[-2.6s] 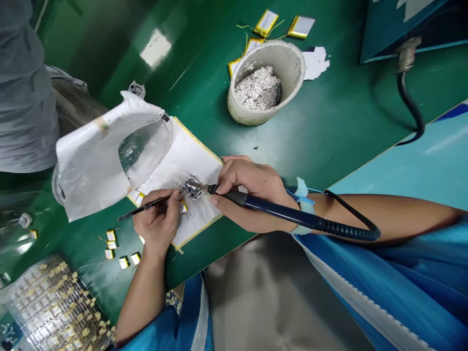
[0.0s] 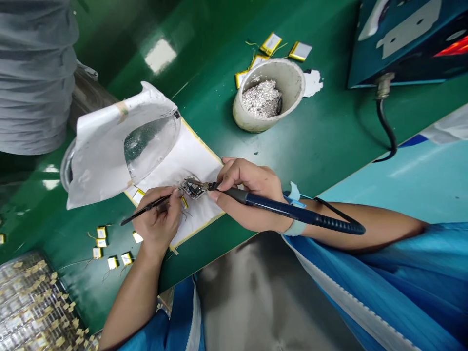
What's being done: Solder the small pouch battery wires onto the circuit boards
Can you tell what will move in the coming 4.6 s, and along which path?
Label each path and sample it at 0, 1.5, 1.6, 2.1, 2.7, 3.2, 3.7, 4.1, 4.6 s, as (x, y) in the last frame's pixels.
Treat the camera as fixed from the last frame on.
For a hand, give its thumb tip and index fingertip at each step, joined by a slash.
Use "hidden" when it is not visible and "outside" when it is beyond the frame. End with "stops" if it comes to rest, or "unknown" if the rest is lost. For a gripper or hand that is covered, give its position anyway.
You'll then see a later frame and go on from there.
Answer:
blue soldering iron: (267, 204) (264, 209) (264, 209) (277, 200) (394, 203) (264, 208) (276, 208) (277, 201) (302, 213)
black tweezers: (148, 207) (151, 202) (151, 202) (146, 205) (146, 238) (98, 157) (97, 229) (185, 188) (159, 268)
circuit board in white casing: (194, 187) (194, 187) (194, 187) (194, 187) (153, 232) (85, 218) (23, 206) stops
circuit board in white casing: hidden hidden hidden hidden hidden hidden (103, 223) (193, 193) (193, 188)
yellow-edged pouch battery: (184, 202) (185, 203) (185, 203) (182, 204) (141, 259) (79, 237) (26, 218) stops
left hand: (177, 191)/(173, 190) (177, 189)/(173, 187) (177, 188)/(173, 187) (166, 194)/(166, 188) (160, 235)/(148, 224) (102, 158)/(95, 152) (105, 218)/(100, 208) (200, 195)/(180, 179) (164, 265)/(165, 265)
right hand: (211, 191)/(225, 193) (212, 194)/(223, 198) (211, 195)/(222, 197) (217, 181)/(233, 184) (315, 163)/(341, 160) (223, 192)/(237, 189) (224, 185)/(237, 185) (232, 182)/(242, 181) (226, 195)/(245, 196)

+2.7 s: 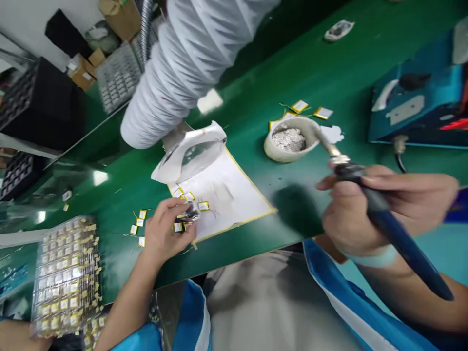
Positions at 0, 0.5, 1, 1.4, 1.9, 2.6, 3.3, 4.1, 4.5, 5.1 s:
blue soldering iron: (380, 214) (282, 214) (291, 211) (294, 210) (311, 215) (284, 211) (280, 212) (280, 213) (287, 209) (292, 211)
black tweezers: (183, 216) (159, 158) (145, 205) (217, 192) (180, 252) (211, 204) (213, 204) (213, 211) (171, 199) (206, 215)
circuit board in white casing: (192, 211) (154, 191) (123, 174) stops
circuit board in white casing: hidden hidden (151, 202) (222, 197) stops
yellow-edged pouch battery: (179, 226) (146, 201) (119, 182) stops
left hand: (192, 219)/(188, 206) (162, 159)/(158, 155) (153, 199)/(151, 192) (228, 200)/(215, 184) (185, 251)/(185, 252) (210, 201)/(213, 193) (210, 201)/(215, 193) (214, 209)/(217, 205) (179, 193)/(178, 190) (213, 207)/(211, 199)
right hand: (323, 182)/(341, 181) (250, 196)/(261, 196) (252, 187)/(262, 187) (259, 188)/(266, 188) (253, 193)/(267, 195) (241, 195)/(252, 197) (239, 197)/(250, 200) (240, 198)/(250, 201) (245, 191)/(260, 194) (247, 190)/(260, 193)

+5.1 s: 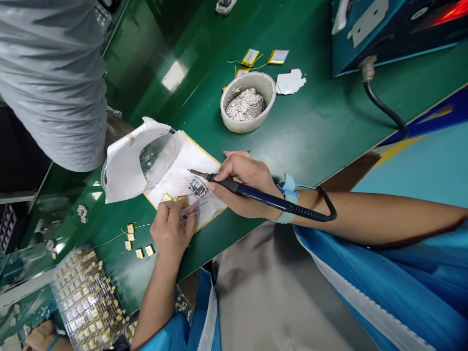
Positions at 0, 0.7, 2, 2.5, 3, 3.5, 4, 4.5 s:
black tweezers: (184, 216) (164, 206) (162, 201) stops
left hand: (190, 206)/(185, 199) (188, 198)/(183, 191) (185, 190)/(181, 187) (185, 190)/(182, 188) (185, 189)/(182, 188) (182, 191)/(177, 189) (183, 190)/(178, 189) (184, 188)/(181, 186)

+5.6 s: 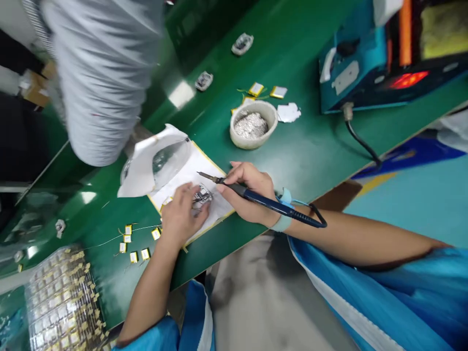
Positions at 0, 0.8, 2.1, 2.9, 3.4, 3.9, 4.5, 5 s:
blue soldering iron: (257, 198) (273, 133) (217, 198) (261, 205) (253, 202) stops
black tweezers: hidden (117, 221) (181, 223) (182, 218) (183, 215) (192, 206) stops
circuit board in white casing: (200, 198) (90, 198) stops
circuit board in white casing: (204, 81) (204, 81) (203, 195) stops
left hand: (202, 203)/(199, 190) (127, 209)/(119, 205) (181, 223)/(183, 220) unknown
right hand: (219, 185)/(228, 187) (220, 116)/(221, 115) (200, 201)/(194, 196) (223, 206)/(217, 183) (214, 193)/(224, 192) (214, 196)/(224, 196) stops

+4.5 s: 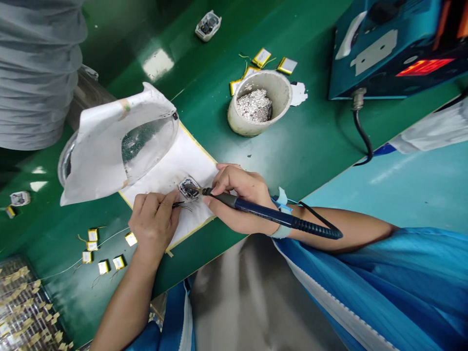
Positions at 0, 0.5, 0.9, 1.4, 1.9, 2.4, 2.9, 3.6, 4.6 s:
black tweezers: (177, 204) (177, 203) (176, 203) (185, 233) (159, 217) (135, 205) (151, 210) (147, 205) (147, 205)
yellow-edged pouch battery: (169, 202) (169, 202) (169, 202) (169, 202) (169, 202) (169, 202) (172, 202) (177, 203) (180, 199)
left hand: (175, 198)/(178, 191) (175, 200)/(178, 191) (172, 200)/(178, 191) (183, 224)/(187, 217) (169, 211)/(171, 205) (147, 201)/(155, 187) (178, 198)/(175, 194) (175, 192)/(171, 190) (175, 192)/(170, 189)
right hand: (206, 195)/(219, 198) (207, 195)/(220, 198) (206, 197)/(220, 200) (206, 196)/(221, 197) (200, 208)/(209, 195) (204, 194)/(214, 186) (211, 192)/(226, 197) (210, 194)/(221, 200) (209, 193)/(221, 196)

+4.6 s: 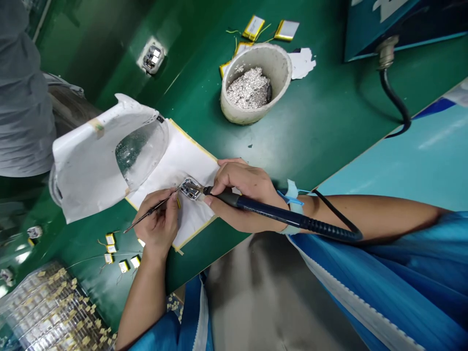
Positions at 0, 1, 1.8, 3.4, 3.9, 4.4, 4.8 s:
blue soldering iron: (260, 209) (262, 207) (257, 209) (260, 208) (252, 198) (252, 200) (276, 210)
black tweezers: (150, 212) (147, 210) (152, 212) hidden hidden hidden (165, 207)
circuit board in white casing: (152, 59) (152, 59) (152, 59) (152, 59) (94, 143) (62, 188) (175, 211)
yellow-edged pouch battery: (178, 204) (178, 201) hidden (52, 220) stops
right hand: (206, 194)/(218, 197) (207, 193)/(219, 196) (205, 196)/(217, 200) (205, 187)/(218, 192) (206, 179)/(214, 183) (209, 185)/(222, 185) (217, 191)/(230, 191)

